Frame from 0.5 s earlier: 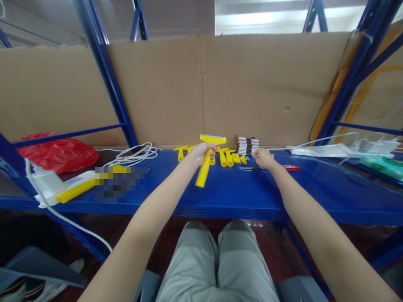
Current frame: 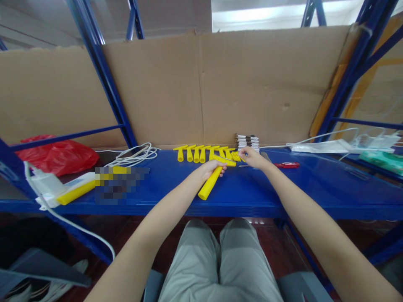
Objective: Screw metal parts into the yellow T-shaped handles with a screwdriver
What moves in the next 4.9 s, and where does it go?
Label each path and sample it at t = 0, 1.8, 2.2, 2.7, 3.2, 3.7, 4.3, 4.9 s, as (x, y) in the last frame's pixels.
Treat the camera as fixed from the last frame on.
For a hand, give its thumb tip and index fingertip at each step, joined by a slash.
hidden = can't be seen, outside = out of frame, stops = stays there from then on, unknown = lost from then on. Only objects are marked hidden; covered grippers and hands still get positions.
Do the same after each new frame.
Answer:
small metal screw: (240, 152) (230, 161) (230, 161) (231, 160) (230, 161) (230, 161) hidden hidden
right hand: (240, 154)/(238, 156) (228, 163)/(232, 159) (229, 164)/(234, 160) (229, 163)/(233, 161) (229, 163)/(233, 163) (228, 162)/(232, 162) (232, 162)/(232, 163) (228, 164)/(232, 160)

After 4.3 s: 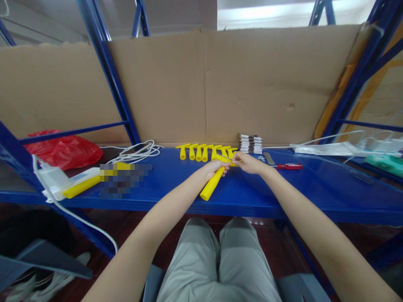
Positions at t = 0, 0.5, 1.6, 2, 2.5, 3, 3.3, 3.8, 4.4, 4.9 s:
yellow T-shaped handle: (216, 176) (216, 176) (215, 177) (216, 176) (215, 174) (202, 163) (192, 165) (194, 170) (195, 172) (196, 175)
red-handled screwdriver: (280, 167) (280, 167) (280, 167) (280, 167) (280, 167) (280, 167) (277, 166) (279, 166) (277, 162) (254, 160)
left hand: (230, 164)/(230, 164) (230, 164)/(229, 163) (229, 161)/(230, 161) (229, 158)/(229, 159) (227, 155)/(227, 156) (211, 144)/(207, 146) (201, 146)/(197, 146) (205, 154)/(202, 154) (207, 155)/(204, 155) (210, 161)/(208, 160)
right hand: (234, 162)/(235, 163) (230, 163)/(234, 159) (228, 163)/(232, 158) (227, 159)/(230, 160) (238, 152)/(241, 156) (273, 163)/(277, 162) (277, 165)/(279, 162) (274, 169)/(281, 169) (269, 164)/(275, 164) (253, 163)/(257, 163)

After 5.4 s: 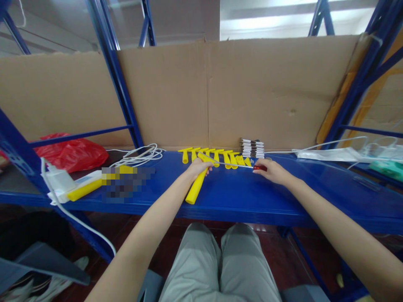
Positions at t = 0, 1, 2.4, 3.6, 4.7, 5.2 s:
red-handled screwdriver: (255, 168) (254, 167) (245, 158) (246, 164) stops
left hand: (214, 166)/(212, 165) (213, 166)/(212, 168) (204, 162)/(205, 164) (205, 168)/(205, 170) stops
right hand: (253, 170)/(256, 171) (253, 168)/(255, 169) (246, 159)/(246, 156) (247, 165)/(247, 164) (245, 168)/(246, 166) (246, 168)/(247, 167)

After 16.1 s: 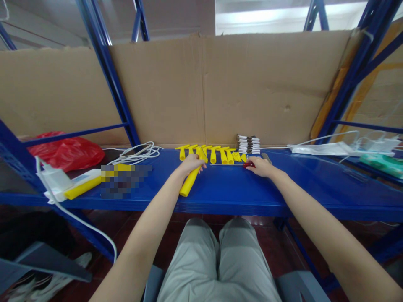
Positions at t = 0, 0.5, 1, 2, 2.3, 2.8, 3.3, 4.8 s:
yellow T-shaped handle: (192, 175) (192, 176) (195, 174) (195, 175) (197, 175) (196, 177) (196, 177) (204, 179)
left hand: (203, 165)/(205, 164) (204, 163)/(206, 161) (208, 162)/(205, 155) (209, 160)/(205, 154) (209, 161)/(206, 155) (210, 162)/(206, 156) (210, 162)/(207, 156) (216, 169)/(220, 159)
right hand: (247, 166)/(246, 165) (261, 154)/(255, 153) (266, 156)/(259, 155) (257, 157)/(252, 157) (253, 159)/(247, 159) (251, 158)/(248, 159) (251, 159)/(249, 162) (225, 165)/(227, 166)

